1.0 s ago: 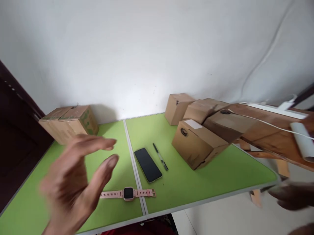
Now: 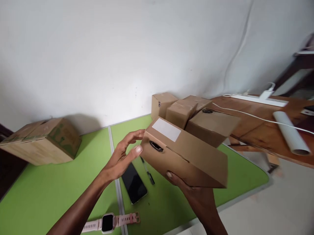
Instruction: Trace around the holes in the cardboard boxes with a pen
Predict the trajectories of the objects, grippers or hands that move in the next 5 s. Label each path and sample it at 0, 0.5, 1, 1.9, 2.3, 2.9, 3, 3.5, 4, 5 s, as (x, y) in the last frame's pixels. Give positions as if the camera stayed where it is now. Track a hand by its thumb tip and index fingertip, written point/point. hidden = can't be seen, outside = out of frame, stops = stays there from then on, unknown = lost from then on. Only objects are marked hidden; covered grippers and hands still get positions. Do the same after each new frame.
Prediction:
small cardboard box with white label: (184, 157) (106, 183) (70, 185) (86, 173) (66, 185) (94, 229) (97, 227) (98, 224) (83, 229) outside
left hand: (142, 145)/(148, 132) (55, 195)/(75, 171) (68, 220)/(87, 210) (105, 209)/(72, 186) unknown
right hand: (168, 169)/(179, 160) (116, 198)/(116, 173) (90, 165)/(99, 153) (66, 202)/(99, 170) outside/(55, 210) (96, 196)/(119, 163) (94, 199)/(116, 168) (99, 197)/(125, 168) (86, 203)/(97, 180) (151, 162)/(142, 160)

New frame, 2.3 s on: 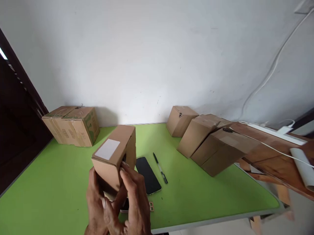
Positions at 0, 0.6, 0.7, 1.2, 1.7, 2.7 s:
small cardboard box with white label: (115, 157) (141, 192) (142, 193) (136, 194) (120, 196) (126, 223)
right hand: (104, 198)/(121, 168) (149, 167)/(154, 152) (145, 169)/(151, 155) (138, 173)/(155, 158) (124, 177)/(133, 161) (167, 163)/(156, 160)

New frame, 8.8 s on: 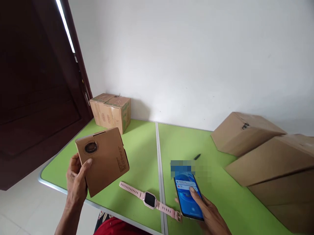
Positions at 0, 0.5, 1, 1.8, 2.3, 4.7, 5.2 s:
small cardboard box with white label: (103, 160) (97, 154) (92, 137) (97, 123) (95, 120) stops
long plain cardboard box with corner hole: (289, 204) (289, 204) (289, 204) (289, 204) (289, 204) (155, 185) (158, 190)
black smartphone: (188, 194) (189, 187) (189, 181) stops
left hand: (92, 157)/(85, 152) (89, 155)/(78, 149) (81, 140)/(77, 133) (91, 123)/(91, 122) (119, 128)/(110, 120) (134, 155)/(137, 136) unknown

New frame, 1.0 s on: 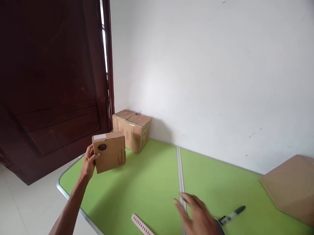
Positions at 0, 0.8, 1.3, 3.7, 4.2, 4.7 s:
small cardboard box with white label: (109, 151) (115, 136) (114, 134) stops
long plain cardboard box with corner hole: outside outside outside (175, 233) outside (198, 228)
left hand: (100, 153)/(97, 145) (110, 135)/(109, 134) (137, 147)/(129, 137) (160, 191)/(161, 164) unknown

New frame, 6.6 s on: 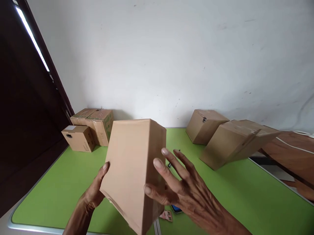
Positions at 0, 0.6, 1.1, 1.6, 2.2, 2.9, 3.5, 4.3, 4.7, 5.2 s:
long plain cardboard box with corner hole: (135, 170) (141, 175) (145, 182) (151, 190) (127, 174) (125, 190) (123, 196) (132, 188) (123, 178) (124, 181)
black smartphone: (176, 208) (176, 208) (176, 208) (176, 208) (176, 208) (176, 208) (176, 208) (176, 208) (176, 208) (171, 183)
left hand: (107, 161)/(121, 165) (103, 151)/(128, 152) unknown
right hand: (165, 174)/(139, 182) (164, 181)/(152, 172) unknown

